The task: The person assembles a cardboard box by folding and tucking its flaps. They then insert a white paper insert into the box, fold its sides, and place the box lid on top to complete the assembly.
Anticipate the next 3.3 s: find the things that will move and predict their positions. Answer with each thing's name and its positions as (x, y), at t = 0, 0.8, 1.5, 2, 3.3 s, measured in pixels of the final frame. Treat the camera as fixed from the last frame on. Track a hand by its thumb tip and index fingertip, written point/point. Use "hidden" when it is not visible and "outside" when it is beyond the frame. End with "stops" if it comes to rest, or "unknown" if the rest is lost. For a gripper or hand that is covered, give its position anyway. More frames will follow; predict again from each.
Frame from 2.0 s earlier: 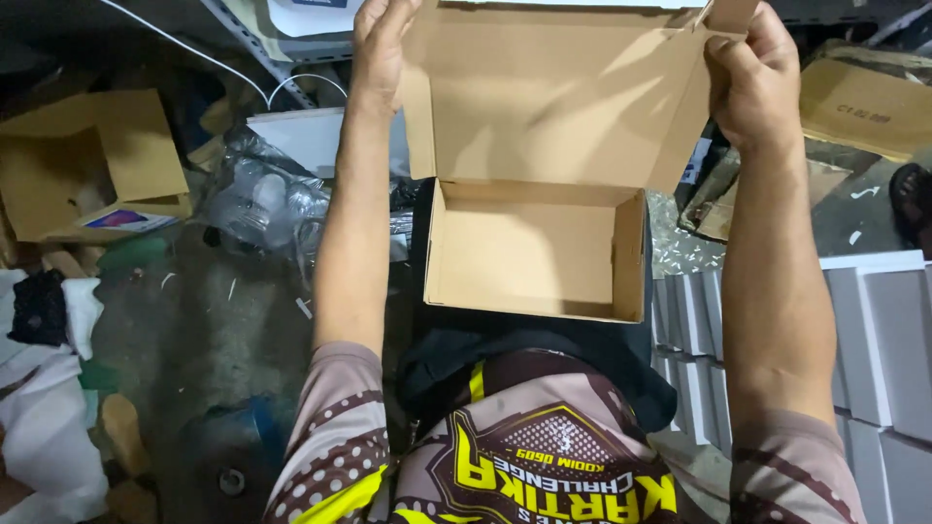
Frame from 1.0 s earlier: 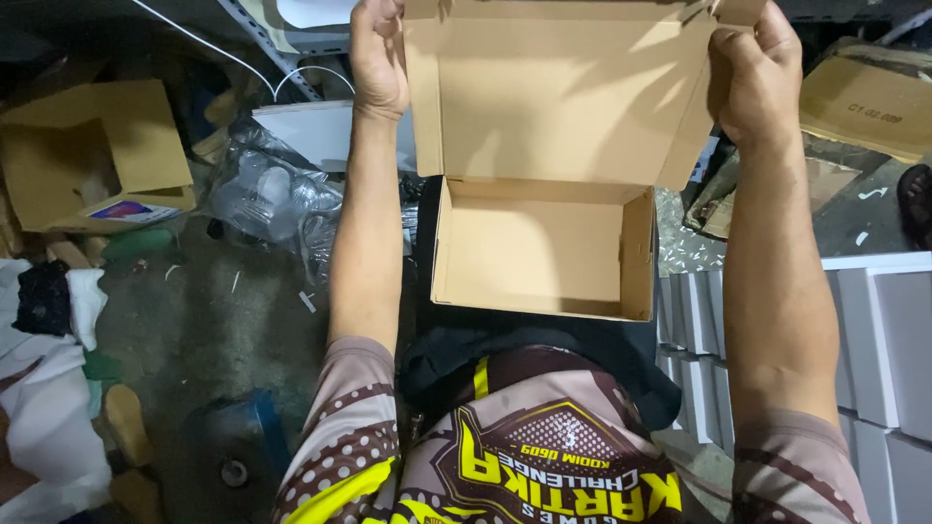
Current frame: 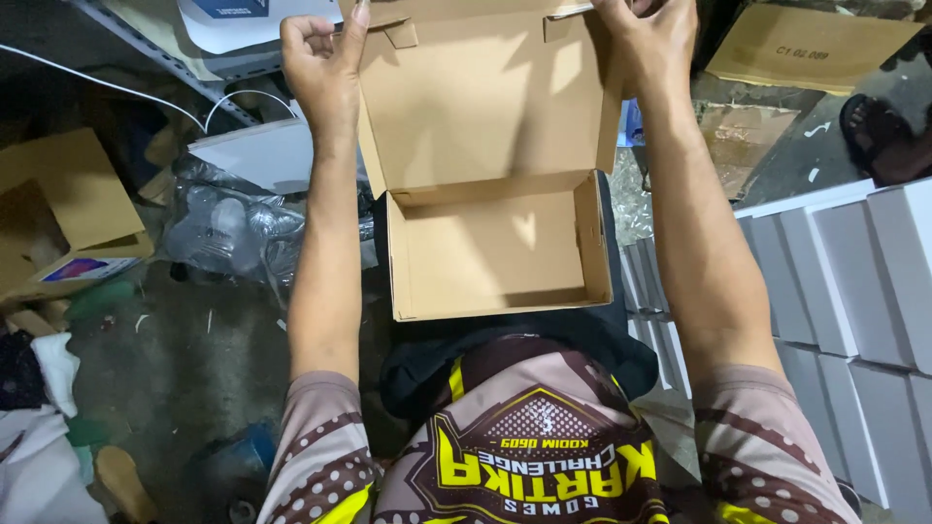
left hand: (359, 13)/(329, 32) (312, 39)/(326, 57) (334, 43)/(338, 53) (336, 28)/(328, 41) (322, 42)/(313, 83)
right hand: outside/(638, 10) (642, 8)/(626, 7) (646, 10)/(636, 18) (643, 7)/(644, 14) outside/(651, 21)

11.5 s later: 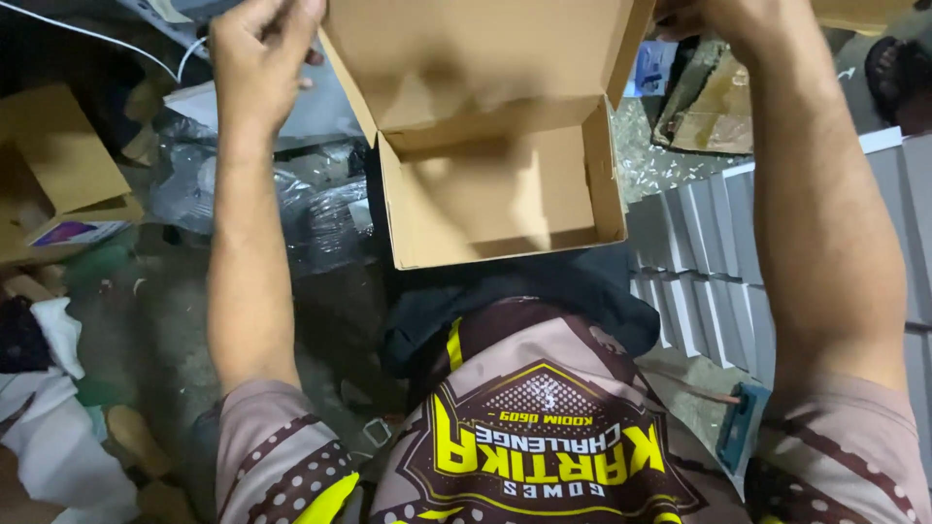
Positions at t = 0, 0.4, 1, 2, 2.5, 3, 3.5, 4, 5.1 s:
white cardboard box with hinged lid: (495, 128) (496, 142) (514, 178) (495, 174) (501, 175) (498, 165) (489, 141) (503, 122) (555, 134)
left hand: (317, 1)/(308, 33) (343, 85)/(336, 75) (384, 260)/(386, 198) (405, 259)/(394, 232) (436, 267)/(380, 219) (439, 257)/(383, 217) (354, 176)/(391, 153) (355, 122)/(356, 105) (535, 268)/(524, 220)

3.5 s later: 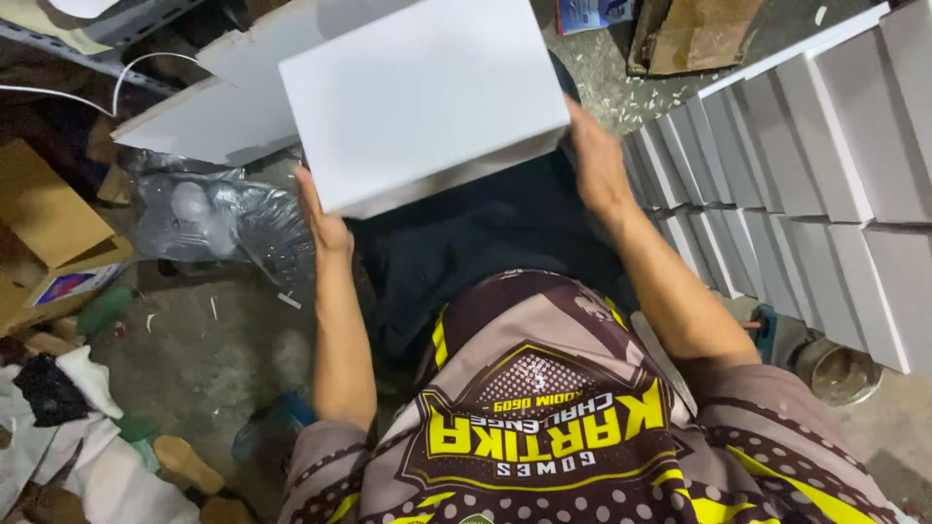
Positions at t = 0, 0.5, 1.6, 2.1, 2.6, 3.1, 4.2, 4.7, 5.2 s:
white cardboard box with hinged lid: (425, 105) (435, 81) (492, 83) (471, 59) (530, 92) (533, 91) (380, 94) (385, 137) (403, 111)
left hand: (292, 172)/(330, 140) (280, 114)/(286, 96) (492, 231)/(470, 183) (455, 193)/(422, 154) (534, 252)/(514, 197) (441, 123)/(436, 96) (209, 83)/(250, 71) (238, 81)/(299, 74) (255, 80)/(297, 84)
right hand: (577, 122)/(554, 96) (586, 55)/(567, 84) outside/(587, 6) outside (614, 7)/(616, 33) (614, 9)/(614, 34) (486, 215)/(474, 163) (444, 274)/(420, 255) (529, 96)/(552, 74)

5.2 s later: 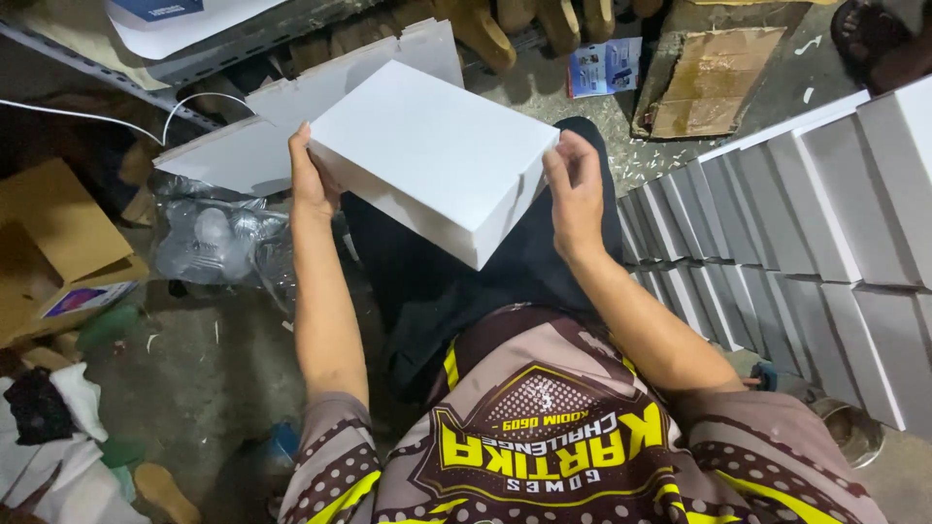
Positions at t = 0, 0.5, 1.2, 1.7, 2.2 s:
white cardboard box with hinged lid: (433, 157) (448, 137) (478, 148) (480, 154) (476, 156)
left hand: (303, 123)/(337, 128) (329, 178)/(327, 148) (364, 171)/(369, 150) (372, 180)/(372, 157) (367, 191)/(382, 171)
right hand: (548, 152)/(568, 134) (545, 131)/(555, 120) (572, 123)/(575, 106) (578, 128)/(573, 113) (592, 126)/(562, 120)

